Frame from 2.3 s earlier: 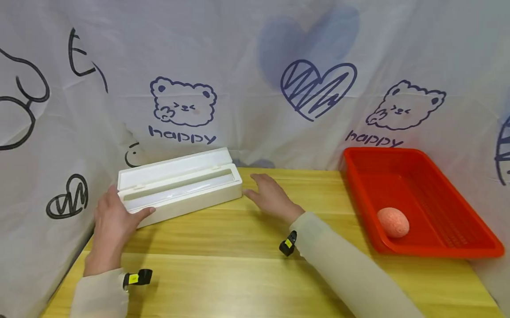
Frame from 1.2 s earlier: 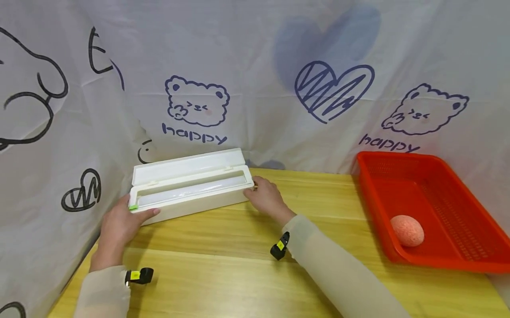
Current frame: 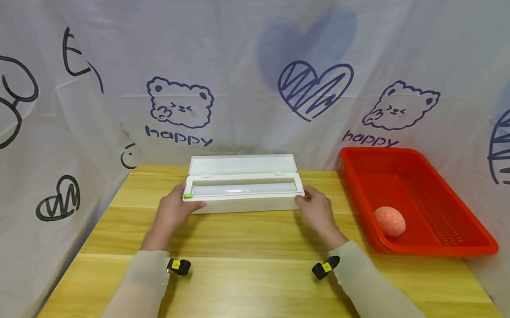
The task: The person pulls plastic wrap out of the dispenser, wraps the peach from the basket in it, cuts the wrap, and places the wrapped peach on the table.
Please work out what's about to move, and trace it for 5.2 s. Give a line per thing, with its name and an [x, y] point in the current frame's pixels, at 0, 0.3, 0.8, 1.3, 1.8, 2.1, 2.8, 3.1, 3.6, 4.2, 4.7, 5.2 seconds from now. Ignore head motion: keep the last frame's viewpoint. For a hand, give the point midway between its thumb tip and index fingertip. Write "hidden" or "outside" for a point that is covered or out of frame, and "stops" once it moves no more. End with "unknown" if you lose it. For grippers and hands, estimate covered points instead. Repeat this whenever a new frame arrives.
white plastic wrap dispenser: [243, 186] [263, 184] [274, 179] stops
left hand: [197, 190] [216, 185] [227, 179] [228, 179] [227, 178] [228, 178] [231, 174] stops
right hand: [295, 189] [312, 190] [321, 186] [321, 184] [321, 184] [321, 184] [316, 177] stops

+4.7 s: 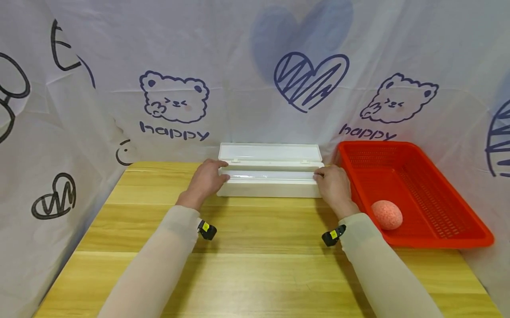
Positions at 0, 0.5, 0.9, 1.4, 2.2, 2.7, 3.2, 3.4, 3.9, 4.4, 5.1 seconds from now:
clear plastic wrap sheet: [270, 176] [270, 176] [271, 175] [271, 174] [272, 170] [271, 170] [274, 169] [274, 169] [276, 168] [278, 169] [283, 175]
left hand: [228, 170] [228, 170] [229, 172] [229, 168] [228, 159] [226, 159] [225, 160] [224, 160] [220, 162] [216, 164] [213, 175]
right hand: [311, 173] [313, 170] [314, 168] [314, 167] [314, 166] [317, 163] [325, 161] [328, 161] [336, 161] [347, 164] [368, 172]

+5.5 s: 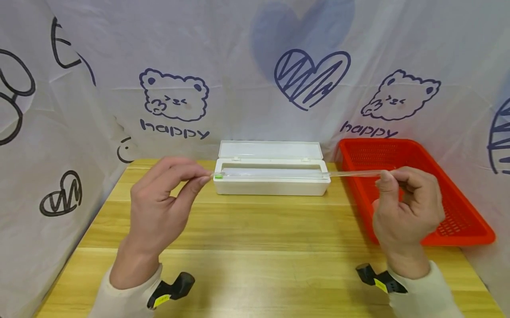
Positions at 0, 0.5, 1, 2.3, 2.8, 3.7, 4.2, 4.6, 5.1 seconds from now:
clear plastic wrap sheet: [285, 175] [285, 186] [283, 219] [276, 243] [277, 242] [276, 244] stops
left hand: [210, 176] [204, 196] [204, 262] [213, 310] [215, 309] [218, 304] [216, 313] [216, 313] [236, 265]
right hand: [380, 171] [393, 193] [375, 262] [341, 306] [334, 308] [331, 308] [300, 264] [303, 265] [305, 267]

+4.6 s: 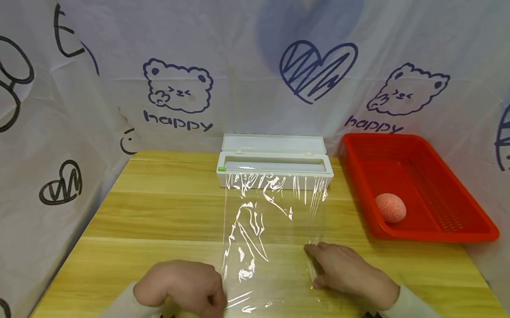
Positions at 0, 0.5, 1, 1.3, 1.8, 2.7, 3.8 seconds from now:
left hand: [218, 304] [238, 257] [234, 262] [234, 261] stops

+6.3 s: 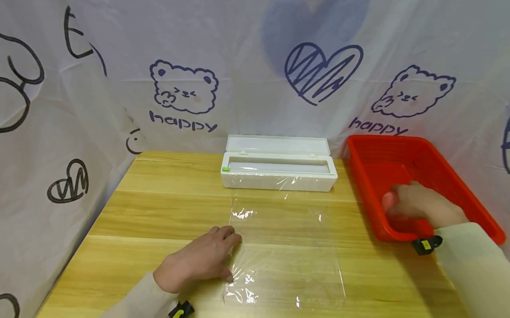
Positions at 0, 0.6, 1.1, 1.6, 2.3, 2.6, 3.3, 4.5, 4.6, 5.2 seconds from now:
clear plastic wrap sheet: [283, 240] [283, 240] [283, 240] [283, 240] [282, 235] [282, 234] [282, 228] [282, 219] [281, 215] [283, 210]
pink peach: hidden [370, 172] [310, 231] [291, 263] [281, 278] [281, 276] [276, 276] [279, 268] [279, 268] [279, 260]
left hand: [237, 254] [238, 249] [241, 251] [246, 262] [246, 297] [245, 293] [246, 285] [277, 263] [276, 261] [277, 254]

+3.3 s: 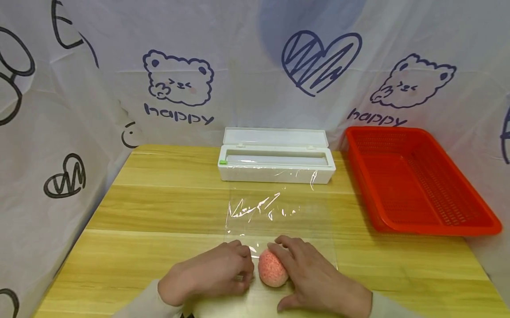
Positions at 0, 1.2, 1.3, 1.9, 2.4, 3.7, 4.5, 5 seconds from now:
clear plastic wrap sheet: [280, 222] [279, 212] [278, 208] [281, 204] [281, 203] [279, 199] [280, 195] [278, 194]
pink peach: [273, 268] [276, 260] [277, 260] [276, 253] [277, 250] [279, 242] [275, 230] [276, 225]
left hand: [244, 277] [275, 255] [274, 253] [275, 246] [275, 242] [276, 239] [273, 219] [250, 216]
right hand: [271, 269] [274, 251] [274, 250] [277, 246] [278, 241] [285, 222] [275, 227] [274, 221]

